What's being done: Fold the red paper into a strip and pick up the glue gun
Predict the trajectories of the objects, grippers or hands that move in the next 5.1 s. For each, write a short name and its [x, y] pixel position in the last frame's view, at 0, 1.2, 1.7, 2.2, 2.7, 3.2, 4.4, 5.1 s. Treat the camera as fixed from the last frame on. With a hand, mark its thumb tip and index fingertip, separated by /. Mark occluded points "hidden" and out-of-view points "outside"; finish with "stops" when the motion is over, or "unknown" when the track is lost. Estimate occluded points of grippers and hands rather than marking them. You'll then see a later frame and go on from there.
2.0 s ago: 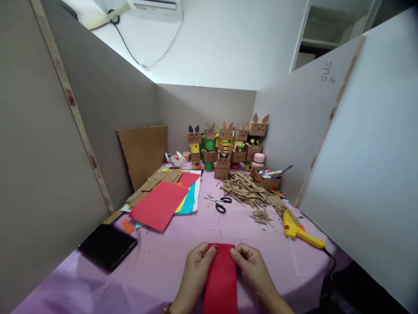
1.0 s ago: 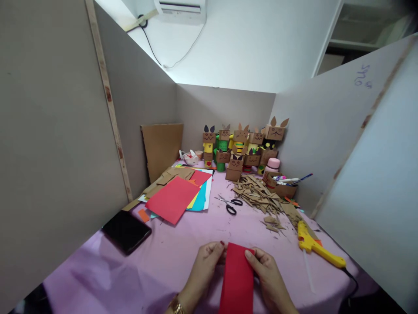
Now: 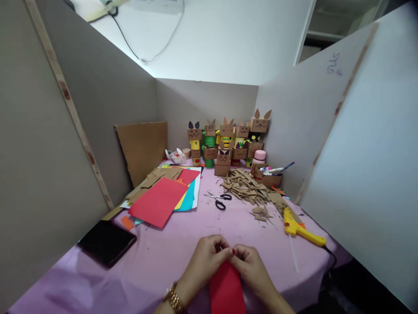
folded red paper strip: [227, 290] [230, 287] [224, 287] [222, 294] [226, 280] [226, 277] [234, 276] [235, 280]
left hand: [229, 251]/[231, 254] [226, 244]/[226, 253] [218, 234]/[217, 244] [222, 244]/[223, 250] [225, 255]/[227, 257] [225, 257]/[227, 268] [218, 313]/outside outside
right hand: [226, 252]/[237, 266] [228, 250]/[233, 266] [229, 272]/[239, 285] [218, 250]/[223, 262] [229, 241]/[230, 251] [232, 238]/[231, 247] [250, 230]/[249, 233] [247, 232]/[248, 235]

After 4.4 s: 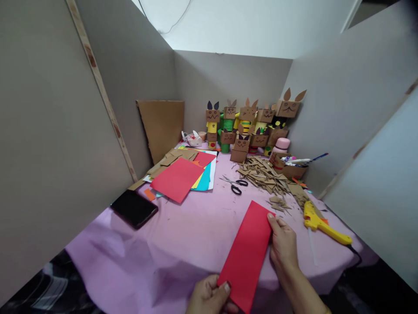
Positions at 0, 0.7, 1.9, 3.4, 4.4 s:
left hand: [232, 281]/[233, 289] [229, 285]/[226, 300] [231, 292]/[228, 282] [228, 290]/[230, 290] [225, 289]/[225, 280]

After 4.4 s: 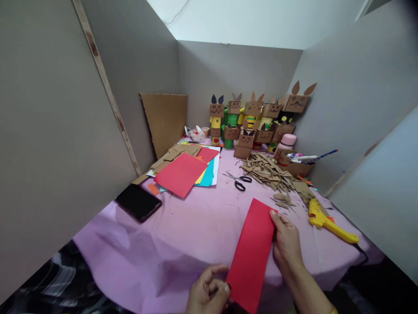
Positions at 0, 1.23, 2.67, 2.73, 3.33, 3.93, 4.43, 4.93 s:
folded red paper strip: [252, 253] [254, 256] [253, 255] [253, 255] [252, 254] [251, 236] [249, 224] [248, 225]
left hand: [229, 283]/[229, 274] [239, 292]/[237, 273] [233, 285]/[230, 297] [233, 285]/[230, 297] [230, 285]/[237, 279] [225, 249]/[223, 262] [226, 229]/[223, 238] [222, 230]/[226, 226]
right hand: [269, 212]/[268, 213] [266, 213]/[264, 214] [266, 212]/[265, 216] [267, 213]/[265, 216] [266, 212]/[265, 215] [273, 203]/[270, 209] stops

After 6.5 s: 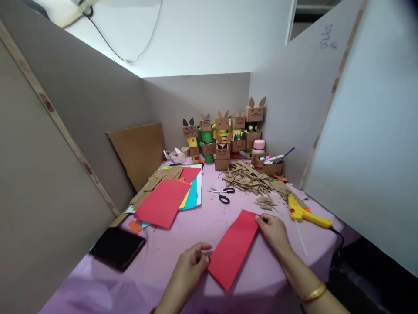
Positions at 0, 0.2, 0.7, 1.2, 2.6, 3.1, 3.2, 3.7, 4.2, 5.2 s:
left hand: [209, 259]/[212, 251] [213, 259]/[212, 252] [220, 267]/[213, 281] [219, 263]/[214, 277] [218, 264]/[213, 256] [211, 262]/[212, 260] [205, 265]/[210, 263] [200, 264]/[208, 258] [206, 260]/[222, 240] [224, 276]/[229, 254]

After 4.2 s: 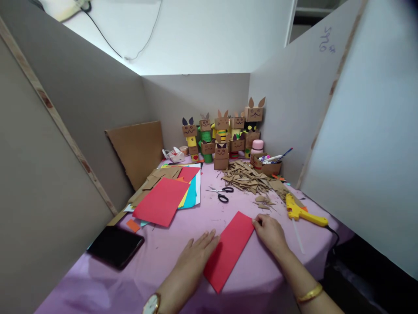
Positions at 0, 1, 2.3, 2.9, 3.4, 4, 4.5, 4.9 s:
folded red paper strip: [230, 249] [232, 247] [231, 248] [230, 249] [233, 240] [233, 238] [233, 239] [230, 242]
left hand: [205, 257]/[221, 238] [222, 274]/[228, 252] [227, 294]/[230, 256] outside/[229, 257] [234, 269]/[241, 256] [231, 264]/[240, 254] [224, 268]/[236, 259] [218, 283]/[228, 264]
right hand: [255, 221]/[255, 227] [256, 223]/[257, 223] [254, 227]/[253, 230] [253, 227]/[252, 230] [249, 227]/[252, 229] [242, 243]/[250, 226] [254, 228]/[251, 227] [253, 229]/[252, 225]

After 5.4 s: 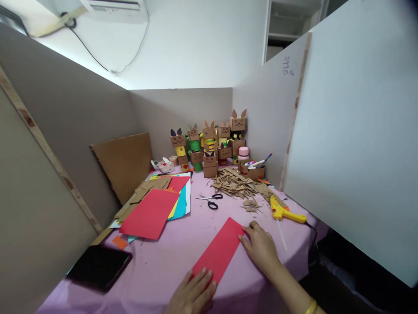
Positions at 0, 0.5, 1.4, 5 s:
folded red paper strip: [219, 251] [218, 254] [218, 248] [221, 265]
right hand: [242, 235]/[242, 231] [242, 235]/[242, 231] [225, 257]/[220, 234] [248, 283]/[227, 268]

